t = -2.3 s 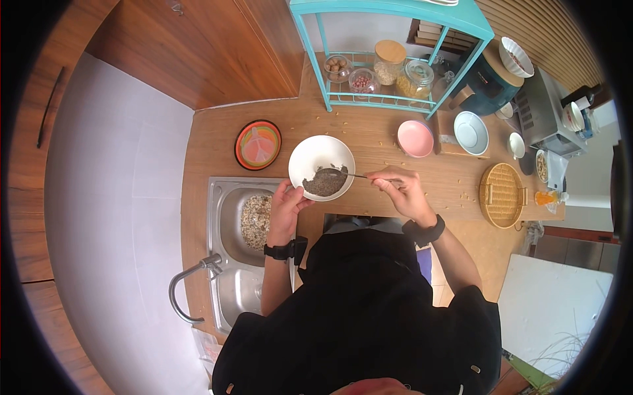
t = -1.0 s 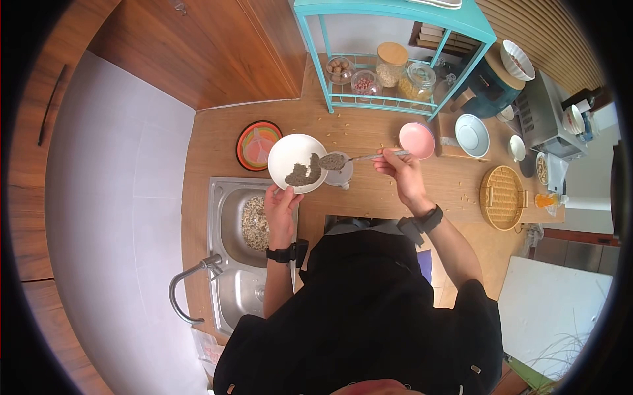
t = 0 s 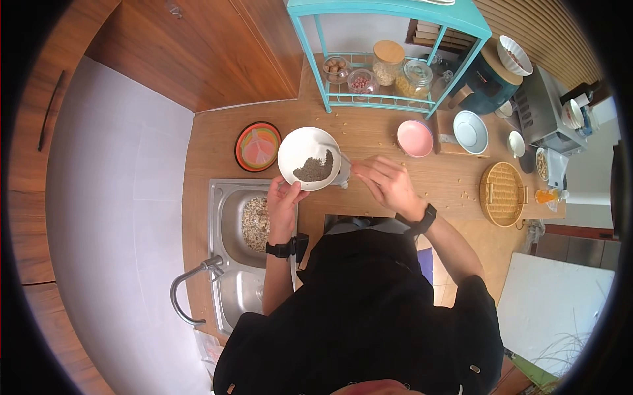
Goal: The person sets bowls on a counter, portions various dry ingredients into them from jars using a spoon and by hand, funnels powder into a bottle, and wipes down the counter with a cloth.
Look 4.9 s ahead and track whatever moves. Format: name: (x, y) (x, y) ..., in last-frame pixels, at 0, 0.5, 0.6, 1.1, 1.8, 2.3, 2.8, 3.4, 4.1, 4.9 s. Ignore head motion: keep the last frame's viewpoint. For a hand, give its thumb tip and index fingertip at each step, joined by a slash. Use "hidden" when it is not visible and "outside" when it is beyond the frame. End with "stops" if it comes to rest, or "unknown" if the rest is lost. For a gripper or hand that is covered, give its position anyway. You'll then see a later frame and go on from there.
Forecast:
white bowl: (310, 158) (312, 159) (313, 159) (312, 163) (309, 162) (316, 160) (315, 160) (316, 160) (325, 159) (331, 160)
metal spoon: (356, 166) (357, 149) (358, 153) (355, 157) (361, 160) (338, 179) (354, 179) (346, 191) (351, 186) (353, 187)
left hand: (298, 183)/(292, 175) (298, 180)/(293, 174) (299, 180)/(295, 174) (300, 185)/(292, 177) (302, 186)/(289, 177) (308, 184)/(297, 175) (306, 185)/(294, 175) (306, 186)/(294, 174) (319, 184)/(305, 171) (325, 189)/(312, 173)
right hand: (359, 175)/(356, 166) (368, 137)/(363, 142) (369, 140)/(363, 147) (376, 147)/(368, 151) (376, 168)/(372, 163) (347, 185)/(343, 179) (366, 182)/(363, 177) (359, 201)/(356, 195) (361, 196)/(359, 188) (371, 206)/(359, 195)

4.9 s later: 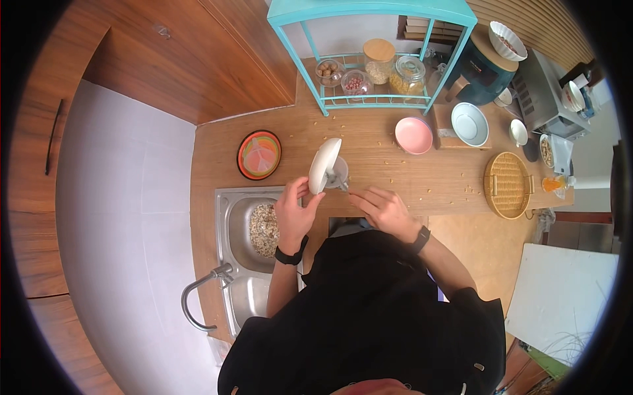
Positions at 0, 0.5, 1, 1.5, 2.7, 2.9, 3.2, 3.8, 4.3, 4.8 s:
white bowl: (323, 165) (326, 164) (320, 159) (314, 158) (420, 183) (425, 178) stops
metal spoon: (347, 191) (343, 195) (341, 191) (342, 191) (435, 191) (440, 183) (437, 179) (434, 181) (436, 180) (432, 177)
left hand: (321, 194)/(306, 179) (321, 194)/(308, 179) (317, 186)/(303, 174) (311, 186)/(295, 174) (409, 189)/(404, 187) (416, 183)/(410, 181) (413, 183)/(404, 179) (350, 170)/(328, 166) (348, 172)/(333, 168) (346, 174)/(334, 171)
right hand: (367, 208)/(353, 198) (365, 213)/(353, 205) (364, 211)/(354, 202) (370, 208)/(360, 199) (455, 185)/(448, 188) (460, 181)/(454, 182) (454, 176)/(450, 177) (455, 174)/(454, 170) (462, 177)/(460, 175) (447, 171)/(444, 168)

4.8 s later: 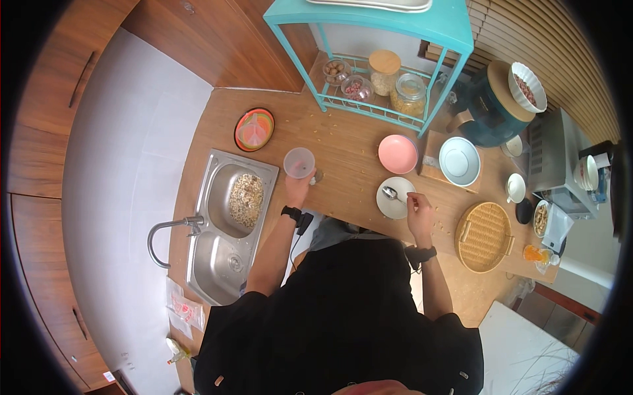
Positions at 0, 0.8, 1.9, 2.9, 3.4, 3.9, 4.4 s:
translucent plastic funnel: (299, 163) (288, 159) (221, 143) (232, 123) (228, 110) stops
small glass bottle with white stopper: (315, 177) hidden (269, 150) (310, 173) (297, 166) stops
left hand: (313, 169)/(304, 163) (309, 174)/(307, 164) (224, 145)/(234, 132) (226, 132)/(222, 119) (294, 180)/(297, 157) (298, 176)/(295, 164) (300, 172)/(296, 168)
right hand: (411, 198)/(410, 194) (286, 181)/(287, 147) (242, 167)/(238, 144) (309, 185)/(325, 175) (303, 172)/(315, 169) (307, 178)/(308, 166) (307, 173)/(306, 164)

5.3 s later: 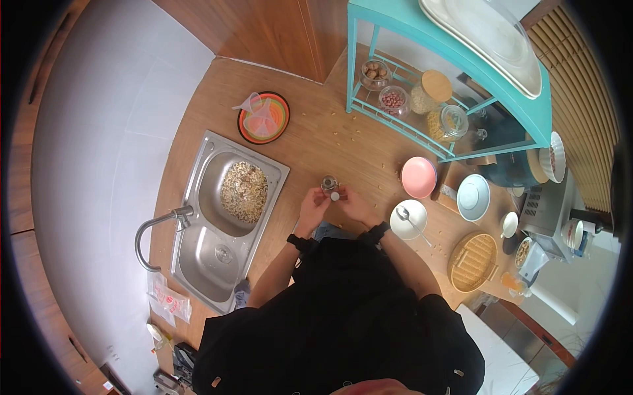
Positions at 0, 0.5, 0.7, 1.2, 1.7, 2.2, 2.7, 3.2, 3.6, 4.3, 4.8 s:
small glass bottle with white stopper: (329, 186) (328, 186) (329, 185) (331, 185) (330, 183) (332, 186) (335, 187) (333, 187) (334, 187) (371, 169) (431, 111)
left hand: (328, 199)/(325, 190) (326, 195)/(323, 188) (325, 194)/(322, 186) (327, 194)/(325, 184) (327, 187)/(324, 179) (328, 182)/(332, 178) (331, 182)/(336, 179) (331, 182)/(335, 180) (333, 184)/(337, 175) (315, 194)/(316, 182) (299, 236)/(297, 227)
right hand: (338, 198)/(337, 189) (335, 195)/(332, 182) (333, 195)/(330, 183) (330, 191)/(336, 183) (334, 188)/(336, 182) (334, 182)/(339, 185) (336, 192)/(340, 186) (336, 190)/(341, 184) (341, 189)/(344, 179) (383, 160)/(394, 159) (439, 101)/(448, 106)

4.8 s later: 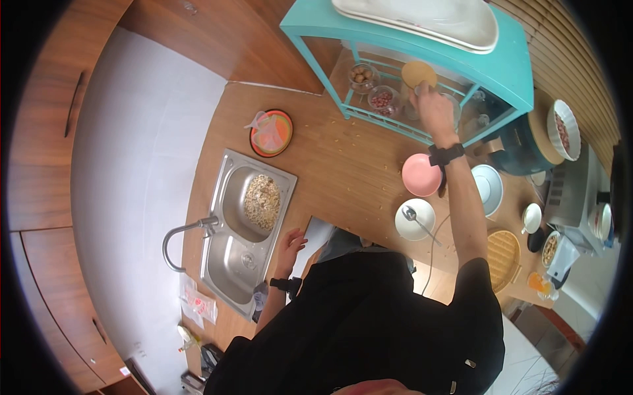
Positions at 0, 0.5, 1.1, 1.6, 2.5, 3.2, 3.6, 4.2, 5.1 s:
white bowl: (415, 219) (415, 219) (415, 219) (415, 219) (415, 219) (413, 219) (417, 199) (483, 198) (485, 192)
metal spoon: (422, 226) (422, 226) (422, 226) (422, 226) (422, 226) (422, 226) (426, 216) (486, 210) (495, 186)
pink bowl: (421, 175) (421, 175) (421, 175) (421, 175) (436, 184) (483, 193) (489, 175) stops
left hand: (300, 238)/(300, 230) (296, 239)/(296, 234) (301, 217)/(302, 213) (320, 201)/(323, 198) (390, 216)/(388, 214) (395, 221)/(394, 220) (399, 208)/(400, 208) (470, 202)/(468, 204) (284, 252)/(277, 249)
right hand: (412, 91)/(424, 94) (397, 99)/(410, 96) (396, 115)/(412, 109) (432, 192)/(436, 201) (449, 200)/(443, 205) (489, 211)/(479, 220) (451, 234)/(445, 238) (475, 237)/(470, 232) (397, 236)/(397, 233)

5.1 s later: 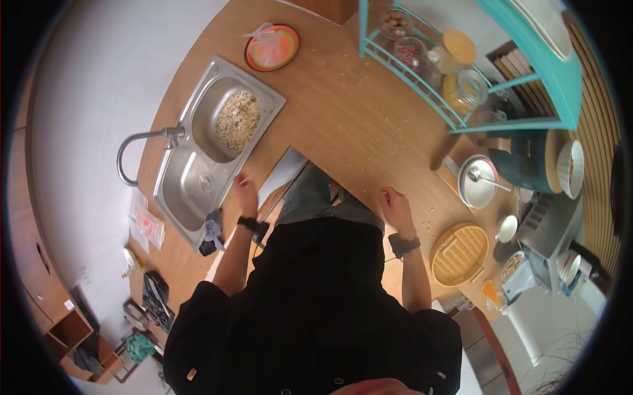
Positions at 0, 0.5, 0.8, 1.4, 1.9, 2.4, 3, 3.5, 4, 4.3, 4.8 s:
dark gray cloth: (212, 232) (203, 221) (202, 156) (435, 259) (441, 229) (447, 233) (423, 189) (434, 201) (366, 134) (428, 145) (324, 120)
left hand: (250, 179)/(243, 175) (210, 224)/(202, 224) (207, 168)/(195, 161) (374, 223)/(381, 221) (351, 205)/(350, 210) (351, 194)/(354, 203) (353, 192)/(359, 204) (353, 183)/(361, 194) (331, 166)/(345, 171) (313, 155)/(326, 157) (298, 159)/(310, 158)
right hand: (382, 193)/(382, 191) (343, 174)/(345, 170) (317, 177)/(326, 159) (417, 263)/(433, 262) (419, 233)/(434, 232) (426, 238)/(439, 240) (402, 203)/(415, 194) (418, 206)/(432, 205) (354, 151)/(364, 151) (421, 155)/(434, 154) (326, 142)/(332, 129)

